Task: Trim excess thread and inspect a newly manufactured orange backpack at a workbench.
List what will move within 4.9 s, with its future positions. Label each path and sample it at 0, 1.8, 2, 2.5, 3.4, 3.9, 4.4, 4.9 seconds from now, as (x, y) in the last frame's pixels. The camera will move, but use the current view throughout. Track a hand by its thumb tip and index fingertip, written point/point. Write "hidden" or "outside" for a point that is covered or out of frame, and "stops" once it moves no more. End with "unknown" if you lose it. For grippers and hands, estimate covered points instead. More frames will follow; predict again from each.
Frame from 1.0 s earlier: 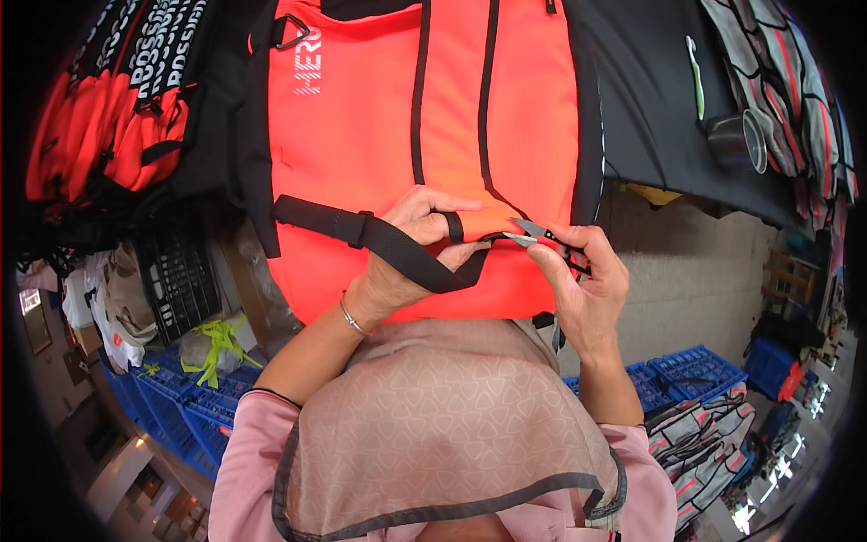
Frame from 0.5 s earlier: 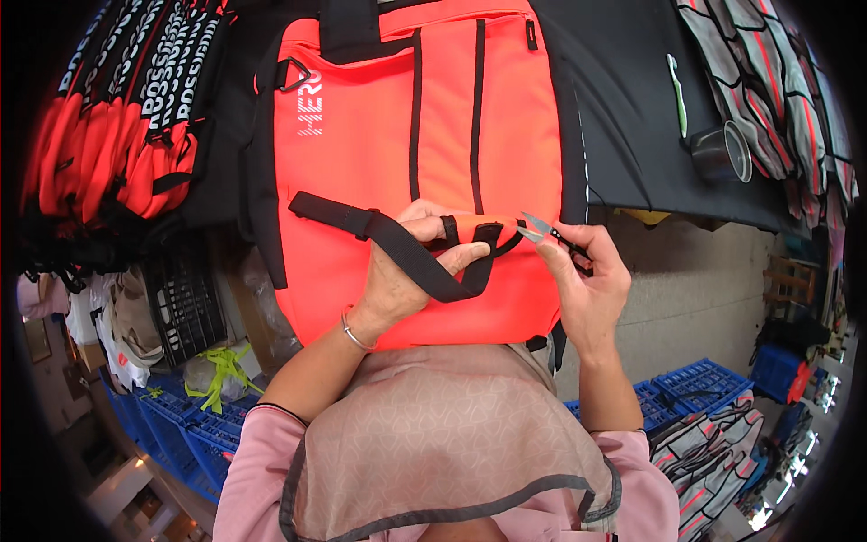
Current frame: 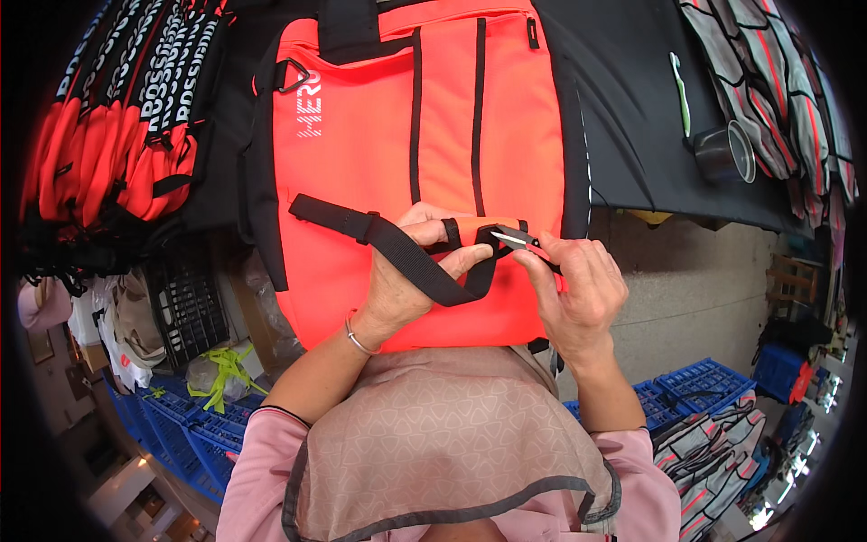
black-handled thread snips: (528, 243) (514, 186) (523, 187) (531, 216) (521, 272) (522, 273) (520, 274) (543, 304)
orange backpack shoulder strap with black webbing: (446, 192) (447, 185) (451, 185) (454, 202) (458, 204) (459, 205) (458, 205) (460, 215)
left hand: (488, 255)/(479, 232) (460, 224)/(448, 248) (454, 215)/(442, 250) (489, 253)/(449, 268) (492, 246)/(461, 272) (492, 250)/(465, 272) (493, 252)/(464, 273) (492, 274)/(459, 292)
right hand: (517, 254)/(545, 241) (478, 200)/(495, 213) (486, 197)/(505, 211) (498, 228)/(506, 230) (528, 276)/(540, 267) (550, 266)/(551, 279) (547, 266)/(547, 282) (538, 326)/(537, 297)

